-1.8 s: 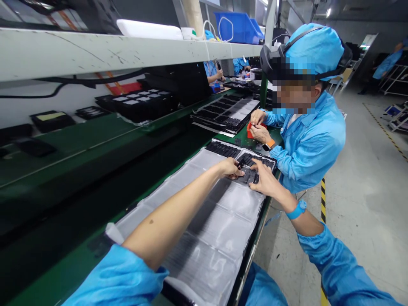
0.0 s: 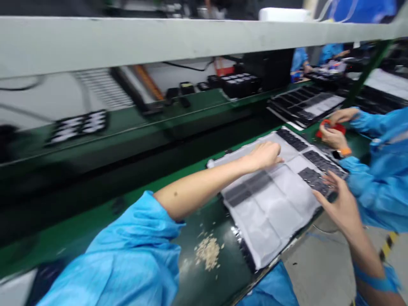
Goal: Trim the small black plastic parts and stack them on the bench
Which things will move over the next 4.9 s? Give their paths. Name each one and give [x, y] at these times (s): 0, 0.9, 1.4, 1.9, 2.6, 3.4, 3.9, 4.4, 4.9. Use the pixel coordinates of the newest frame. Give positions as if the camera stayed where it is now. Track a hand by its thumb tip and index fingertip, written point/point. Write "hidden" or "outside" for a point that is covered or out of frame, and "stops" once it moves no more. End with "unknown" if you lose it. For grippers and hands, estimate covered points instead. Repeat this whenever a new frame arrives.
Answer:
stack of black plastic parts: hidden [129, 265] [274, 165] [300, 172] [296, 169] [297, 170] [293, 163] [295, 164] [297, 164]
left hand: [280, 161]/[275, 157] [127, 268]/[120, 264] [274, 161]/[274, 165] [306, 168]/[307, 171] [299, 163]/[297, 157] [296, 169]/[293, 166] [294, 161]/[290, 161] [296, 165]/[292, 161] [297, 166]/[294, 161]
right hand: [311, 188]/[323, 169] [194, 293]/[180, 281] [291, 216]/[286, 205] [314, 184]/[311, 176] [295, 175]/[302, 164] [295, 176]/[304, 158] [295, 176]/[301, 162] [297, 176]/[305, 163] [300, 177]/[308, 163]

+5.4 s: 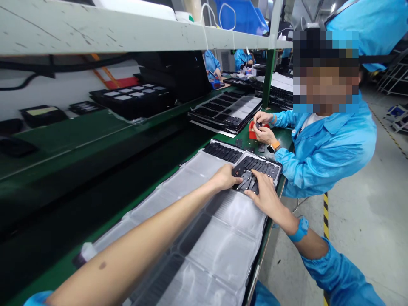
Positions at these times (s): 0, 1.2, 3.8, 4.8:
right hand: [246, 190]/[248, 171] [250, 190]/[249, 171] outside outside

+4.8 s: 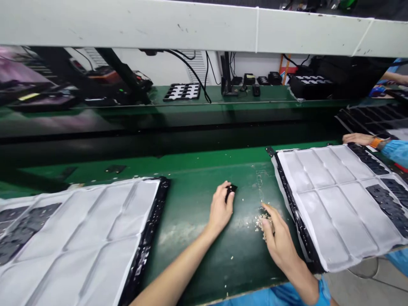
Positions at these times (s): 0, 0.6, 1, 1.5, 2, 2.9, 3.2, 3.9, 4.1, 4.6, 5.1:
small black plastic part: [230, 191] [238, 211] [228, 227] [280, 215] [252, 236] [263, 217] [265, 214] [263, 210] [263, 211] [261, 215] [258, 215]
left hand: [232, 191]/[237, 189] [242, 207]/[243, 198] [236, 228]/[235, 213] [278, 215]/[281, 205] [252, 237]/[256, 226] [268, 219]/[264, 229] [270, 215]/[264, 228] [266, 212]/[260, 224] [265, 212]/[263, 220] [255, 206]/[263, 218] [251, 207]/[260, 217]
right hand: [266, 220]/[262, 206] [278, 231]/[281, 211] [279, 229]/[282, 209] [291, 232]/[292, 212] [275, 235]/[274, 215] [273, 214]/[267, 214] [274, 208]/[268, 215] [277, 214]/[267, 210] [274, 214]/[268, 213] [271, 217]/[265, 230] [268, 217]/[262, 229]

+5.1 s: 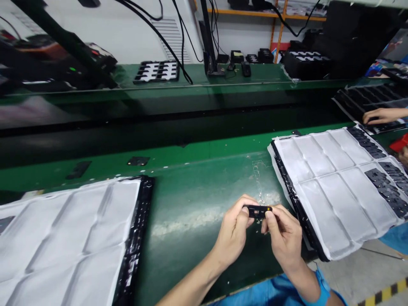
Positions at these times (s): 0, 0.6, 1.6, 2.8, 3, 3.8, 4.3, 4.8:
small black plastic part: [258, 212] [261, 212] [263, 211] [247, 221] [245, 223] [250, 229] [241, 232] [227, 235]
left hand: [249, 204]/[260, 214] [254, 203]/[264, 214] [257, 208]/[262, 208] [243, 212]/[252, 218] [240, 211]/[251, 217] [243, 225]/[253, 226] [238, 225]/[247, 225] [228, 230]/[240, 237]
right hand: [269, 213]/[262, 226] [272, 212]/[265, 226] [274, 214]/[268, 204] [262, 222]/[253, 219] [260, 225]/[251, 218] [262, 219]/[257, 229] [254, 220]/[249, 228] [244, 220]/[242, 232]

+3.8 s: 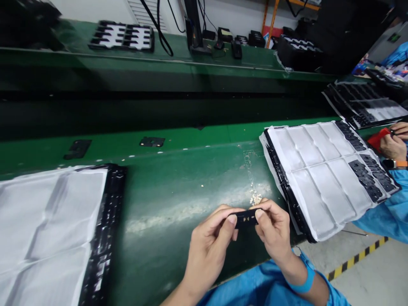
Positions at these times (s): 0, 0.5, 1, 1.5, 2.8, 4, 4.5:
small black plastic part: [246, 218] [238, 221] [230, 225] [183, 202] [174, 179] stops
small black plastic part: [152, 142] [152, 142] [152, 142] [152, 142] [193, 152] [193, 252] [198, 244]
left hand: [237, 215]/[247, 216] [232, 215]/[240, 216] [220, 221]/[233, 227] [177, 199]/[184, 198] [196, 157]/[200, 156] [215, 238]/[221, 248] [216, 237]/[219, 250]
right hand: [256, 209]/[251, 219] [248, 210]/[242, 218] [237, 210]/[235, 223] [233, 215]/[227, 213] [236, 198]/[230, 187] [225, 227]/[218, 230] [229, 221]/[218, 228]

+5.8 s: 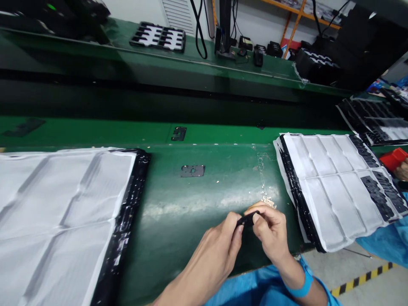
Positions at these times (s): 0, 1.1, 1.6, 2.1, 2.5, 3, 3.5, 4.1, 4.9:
small black plastic part: [247, 219] [253, 215] [251, 216] [252, 214] [269, 208] [257, 212] [254, 212] [250, 215] [250, 220]
left hand: [238, 226]/[239, 237] [249, 212]/[254, 233] [246, 207]/[252, 221] [245, 213]/[254, 221] [258, 219]/[264, 210] [249, 207]/[256, 206] [247, 207]/[253, 210] [242, 206]/[248, 211] [244, 214]/[249, 214]
right hand: [254, 215]/[242, 221] [262, 218]/[253, 222] [260, 219]/[251, 225] [261, 215]/[254, 222] [279, 206]/[267, 204] [265, 216]/[259, 206] [262, 217]/[254, 207] [258, 221]/[247, 212] [262, 214]/[254, 213]

